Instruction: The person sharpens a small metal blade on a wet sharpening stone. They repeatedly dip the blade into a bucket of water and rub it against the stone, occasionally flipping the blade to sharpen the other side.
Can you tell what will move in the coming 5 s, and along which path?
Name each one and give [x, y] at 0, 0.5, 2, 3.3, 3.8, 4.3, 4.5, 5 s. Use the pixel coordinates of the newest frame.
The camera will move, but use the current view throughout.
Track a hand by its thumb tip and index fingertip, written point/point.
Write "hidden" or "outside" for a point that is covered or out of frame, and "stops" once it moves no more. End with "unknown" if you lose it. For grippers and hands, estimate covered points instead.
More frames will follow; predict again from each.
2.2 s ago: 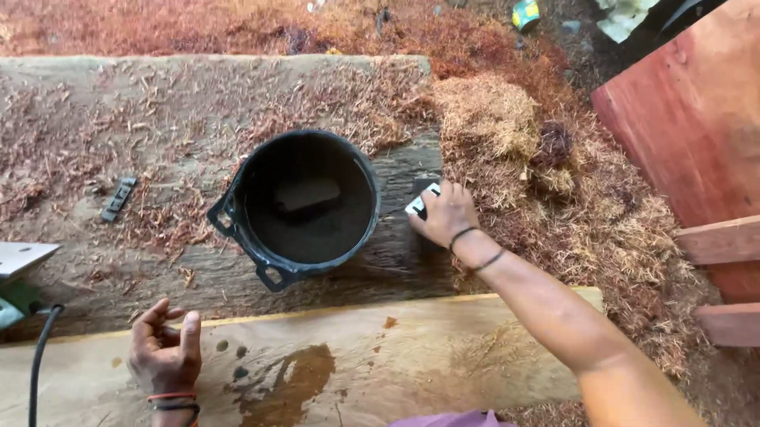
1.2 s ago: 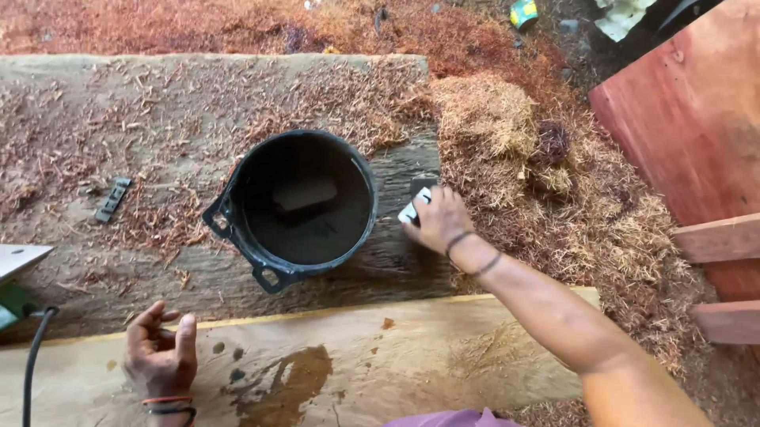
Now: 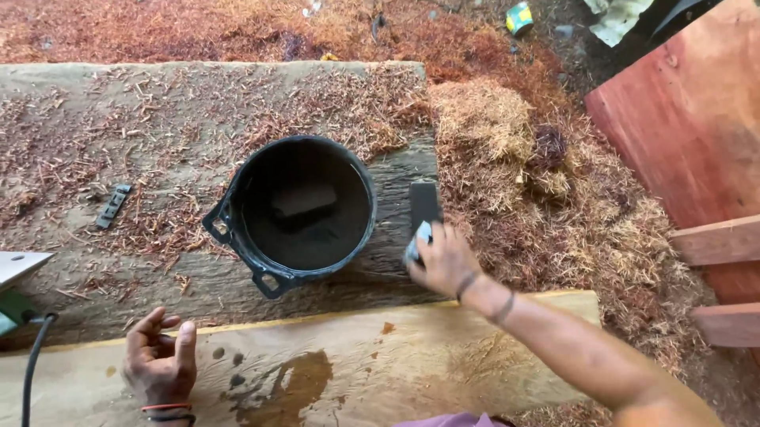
small slotted metal planer blade: [418, 242] [419, 213] [438, 203] [436, 194] [424, 236] [416, 215] [414, 249] [423, 202]
right hand: [407, 250]/[424, 234] [406, 239]/[423, 219] [426, 222]/[445, 205] [424, 214]/[445, 202] [414, 247]/[433, 230] [402, 238]/[423, 224] [401, 253]/[423, 235] [411, 217]/[435, 201]

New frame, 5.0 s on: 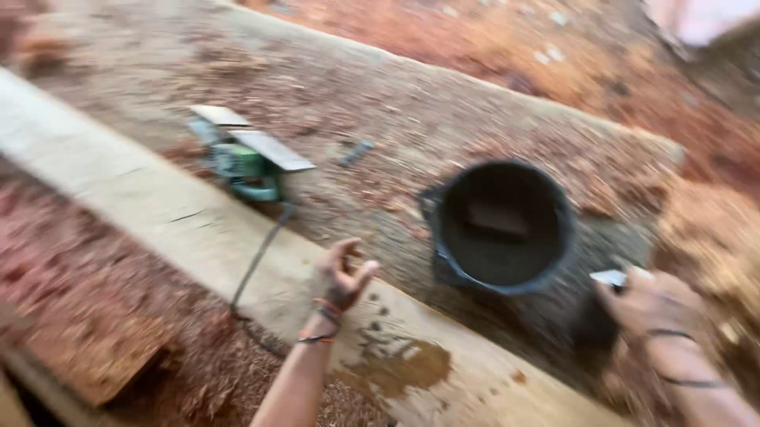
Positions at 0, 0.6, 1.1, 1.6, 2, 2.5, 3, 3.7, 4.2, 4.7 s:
small slotted metal planer blade: [617, 279] [616, 311] [560, 384] [564, 388] [566, 393] [573, 396] [563, 395] [554, 388] [620, 304] [629, 300]
left hand: [373, 262]/[358, 240] [379, 261]/[369, 245] [522, 390]/[529, 344] [529, 379]/[531, 373] [526, 378]/[531, 373] [535, 385]/[538, 375] [540, 394]/[562, 377] [542, 386]/[570, 375] [494, 249]/[487, 235] [614, 297]/[613, 296]
right hand: [596, 285]/[632, 285] [641, 309]/[587, 308] [636, 398]/[535, 373] [630, 407]/[543, 382] [632, 420]/[544, 387] [645, 426]/[555, 389] [635, 426]/[535, 381] [625, 410]/[525, 364] [602, 315]/[629, 300] [594, 316]/[620, 302]

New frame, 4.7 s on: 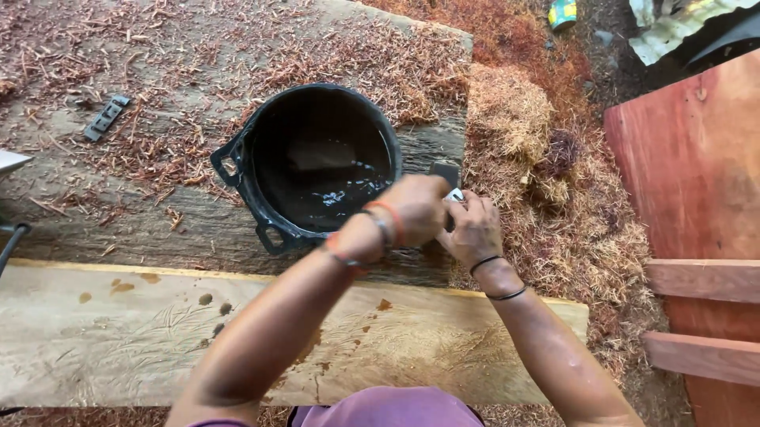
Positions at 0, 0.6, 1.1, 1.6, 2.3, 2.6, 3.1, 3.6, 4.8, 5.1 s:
small slotted metal planer blade: [454, 199] [435, 237] [441, 186] [433, 240] [434, 225] [431, 235] [433, 191] [438, 229] [458, 186] [462, 183]
left hand: [439, 206]/[439, 204] [346, 252]/[345, 216] [336, 231]/[333, 203] [325, 233]/[317, 184] [184, 237]/[160, 223] [200, 239]/[175, 222] [203, 237]/[175, 218] [203, 239]/[179, 219] [206, 244]/[180, 220] [210, 241]/[184, 217]
right hand: [432, 224]/[448, 202] [419, 240]/[441, 221] [420, 216]/[443, 201] [417, 246]/[435, 224] [415, 232]/[436, 215] [414, 241]/[433, 220] [418, 217]/[437, 199] [421, 236]/[442, 217] [440, 203]/[462, 190] [447, 194]/[467, 181]

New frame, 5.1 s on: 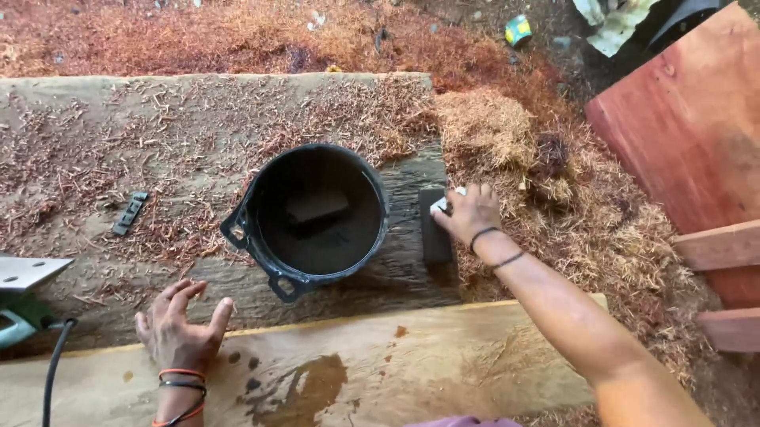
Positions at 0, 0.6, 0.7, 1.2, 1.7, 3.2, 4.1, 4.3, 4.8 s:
small slotted metal planer blade: [446, 202] [447, 208] [446, 201] [445, 236] [443, 199] [445, 230] [439, 204] [438, 247] [430, 205]
right hand: [435, 214]/[452, 199] [433, 233]/[450, 215] [432, 222]/[452, 209] [431, 245]/[449, 228] [431, 221]/[446, 208] [432, 239]/[449, 223] [427, 227]/[443, 212] [425, 255]/[442, 237] [419, 229]/[435, 215]

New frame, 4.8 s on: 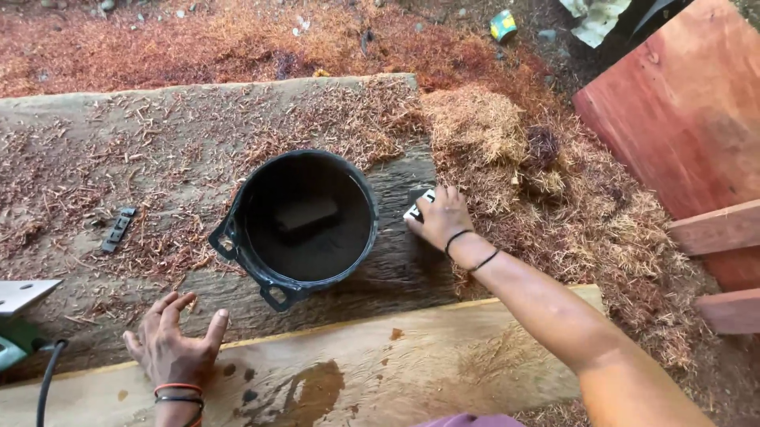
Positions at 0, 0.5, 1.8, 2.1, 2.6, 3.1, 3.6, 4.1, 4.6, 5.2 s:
small slotted metal planer blade: [419, 206] [424, 254] [420, 231] [418, 216] [431, 241] [433, 200] [437, 239] [433, 200] [424, 243] [419, 216]
right hand: [409, 232]/[425, 217] [411, 263]/[422, 240] [410, 251]/[423, 228] [409, 241]/[422, 218] [418, 256]/[431, 230] [423, 223]/[438, 206] [425, 247]/[437, 226] [422, 227]/[437, 209] [412, 253]/[425, 231] [408, 241]/[424, 224]

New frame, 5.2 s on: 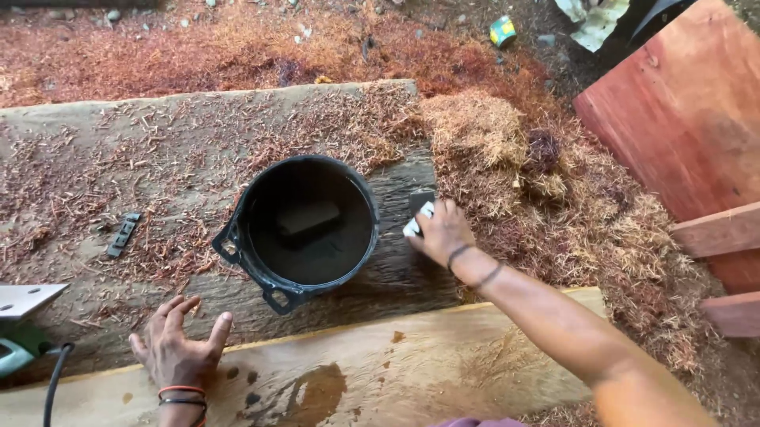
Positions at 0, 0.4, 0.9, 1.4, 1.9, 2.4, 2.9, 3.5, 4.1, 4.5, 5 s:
small slotted metal planer blade: [419, 219] [430, 230] [439, 208] [435, 214] [434, 234] [435, 223] [429, 334] [423, 345] [418, 341] [413, 342] [405, 345]
left hand: [230, 318]/[198, 301] [229, 315]/[197, 297] [230, 314]/[198, 296] [229, 317]/[196, 298] [228, 313]/[194, 295] [272, 339]/[252, 311] [392, 364]/[390, 332] [386, 367]/[389, 351] [380, 366]/[381, 343] [384, 364]/[395, 341] [388, 362]/[404, 335]
right hand: [409, 244]/[425, 228] [419, 246]/[431, 223] [425, 236]/[441, 215] [425, 234]/[440, 216] [424, 249]/[437, 225] [473, 223]/[425, 219] [482, 317]/[411, 327] [475, 321]/[413, 334] [470, 317]/[409, 332] [467, 316]/[405, 333] [463, 319]/[388, 327]

